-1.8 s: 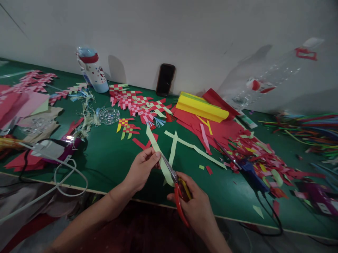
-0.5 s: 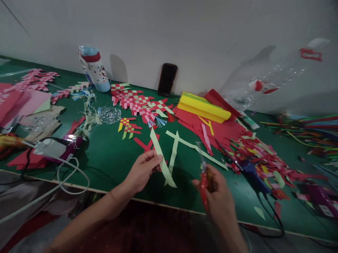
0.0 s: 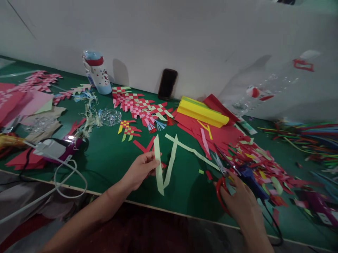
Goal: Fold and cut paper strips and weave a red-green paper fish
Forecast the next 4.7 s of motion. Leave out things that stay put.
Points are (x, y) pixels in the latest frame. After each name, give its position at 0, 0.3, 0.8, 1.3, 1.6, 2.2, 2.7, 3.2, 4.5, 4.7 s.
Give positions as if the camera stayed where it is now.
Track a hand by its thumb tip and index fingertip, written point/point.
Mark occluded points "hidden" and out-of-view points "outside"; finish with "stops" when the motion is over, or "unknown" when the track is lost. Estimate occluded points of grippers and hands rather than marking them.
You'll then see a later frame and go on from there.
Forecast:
red and yellow handled scissors: (218, 178) (226, 177) (227, 179) (233, 181) (236, 183) stops
light green paper strip: (158, 165) (162, 168) (172, 164) (187, 154) stops
light green paper strip: (172, 160) (172, 160) (172, 160) (172, 160) (172, 160) (195, 161) (191, 145) (200, 169) (179, 172) (177, 169)
left hand: (162, 159)/(164, 157) (166, 161)/(168, 152) (172, 157)/(171, 144) (157, 143)/(163, 138) (142, 149)/(146, 143) (156, 164)/(160, 155) (160, 157)/(161, 151) (163, 153)/(172, 141) (179, 182)/(180, 168) (181, 174)/(179, 165)

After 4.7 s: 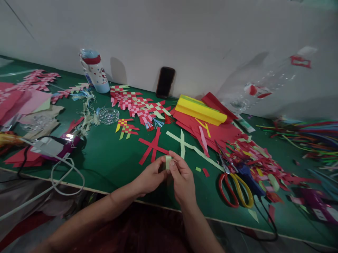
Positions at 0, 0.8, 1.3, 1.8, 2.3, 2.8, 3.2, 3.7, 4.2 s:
light green paper strip: (183, 151) (183, 151) (183, 151) (183, 151) (183, 151) (183, 151) (183, 151) (185, 158) (186, 163)
light green paper strip: (168, 164) (169, 165) (171, 165) (169, 165) (167, 167) (167, 168) (169, 166) (173, 144) (169, 143)
left hand: (176, 171)/(175, 162) (173, 175)/(173, 170) (168, 169)/(167, 169) (167, 167)/(167, 170) (168, 169)/(167, 173) (168, 169)/(163, 179) (166, 166)/(161, 175) (169, 144)/(167, 148) (177, 155)/(177, 135)
right hand: (171, 160)/(169, 152) (174, 157)/(174, 159) (173, 159)/(172, 162) (173, 159)/(171, 162) (169, 160)/(169, 166) (174, 159)/(173, 172) (179, 157)/(176, 161) (182, 152)/(184, 143) (183, 157)/(181, 156)

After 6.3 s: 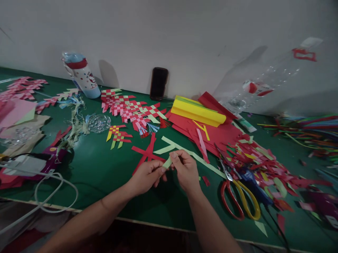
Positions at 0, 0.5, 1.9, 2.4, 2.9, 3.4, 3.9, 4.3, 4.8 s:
light green paper strip: (168, 163) (170, 164) (180, 142) stops
long light green paper strip: (194, 155) (194, 155) (177, 179) (179, 178) (148, 166) (126, 153) (163, 151) (169, 163) (168, 161)
left hand: (168, 167)/(166, 174) (168, 169)/(164, 179) (168, 173)/(180, 162) (186, 200)/(194, 180) (150, 169)/(150, 172) (124, 160)/(127, 161) (158, 160)/(157, 167) (169, 181)/(169, 172) (165, 170)/(166, 172)
right hand: (170, 154)/(169, 157) (175, 153)/(175, 155) (175, 183)/(175, 184) (185, 174)/(177, 171) (180, 170)/(176, 166) (169, 156)/(162, 149) (163, 156)/(165, 144) (179, 147)/(177, 149) (177, 147)/(177, 149)

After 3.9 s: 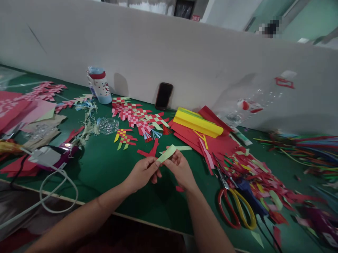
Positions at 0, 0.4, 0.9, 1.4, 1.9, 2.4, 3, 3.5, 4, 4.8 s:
long light green paper strip: (165, 155) (171, 166) (170, 164) (169, 168) (163, 168) (167, 163) (166, 173) (163, 182) (159, 187) (156, 185)
left hand: (162, 161)/(160, 168) (170, 179)/(170, 173) (168, 170)/(168, 174) (168, 172)/(168, 175) (168, 171)/(166, 173) (165, 167)/(166, 173) (168, 176)/(166, 186) (160, 187)/(156, 196) (155, 188)/(148, 199) (142, 180)/(138, 188)
right hand: (167, 158)/(168, 148) (180, 151)/(179, 154) (179, 151)/(178, 154) (174, 153)/(174, 157) (171, 153)/(173, 158) (173, 154)/(173, 158) (166, 169)/(167, 174) (169, 177)/(170, 185) (163, 183)/(164, 189) (172, 185)/(173, 190)

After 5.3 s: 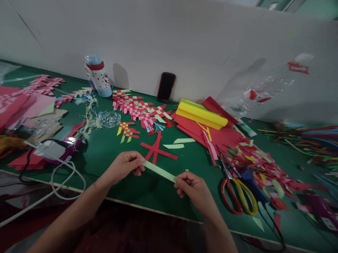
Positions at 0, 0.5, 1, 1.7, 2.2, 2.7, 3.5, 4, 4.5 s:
long light green paper strip: (160, 171) (188, 156) (190, 152) stops
red paper strip: (159, 151) (159, 151) (160, 149) (143, 138) (142, 155) (161, 170) (161, 174) (168, 180) (168, 174)
red paper strip: (149, 154) (149, 154) (149, 154) (149, 154) (164, 155) stops
red paper strip: (157, 149) (157, 149) (157, 149) (157, 148) (170, 144) stops
left hand: (146, 157)/(143, 164) (141, 152)/(145, 149) (150, 146)/(152, 145) (138, 146)/(139, 142) (144, 158)/(145, 155) (163, 173)/(163, 173) (161, 176)/(164, 176) (165, 172)/(169, 178) (173, 182)/(173, 175)
right hand: (175, 178)/(176, 183) (197, 166)/(198, 167) (200, 163)/(200, 161) (155, 176)/(150, 166) (164, 168)/(161, 162) (166, 165)/(165, 165) (172, 169)/(166, 159) (177, 171)/(168, 166) (179, 171)/(174, 160)

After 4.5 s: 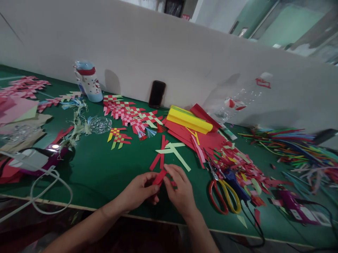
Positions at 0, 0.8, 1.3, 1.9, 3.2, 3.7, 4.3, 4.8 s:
red paper strip: (160, 179) (168, 160) (177, 178) (164, 174) (163, 173) (162, 183) (159, 182) (159, 183)
left hand: (164, 186)/(164, 180) (168, 166)/(170, 155) (158, 171)/(165, 168) (157, 172)/(156, 176) (161, 181)/(160, 189) (160, 189)/(161, 194) (160, 183)/(159, 190) (157, 185)/(153, 194)
right hand: (170, 175)/(165, 164) (199, 166)/(195, 163) (195, 189)/(192, 186) (164, 188)/(165, 188) (159, 178)/(160, 170) (168, 172)/(168, 173) (162, 175)/(163, 179) (163, 176)/(164, 181)

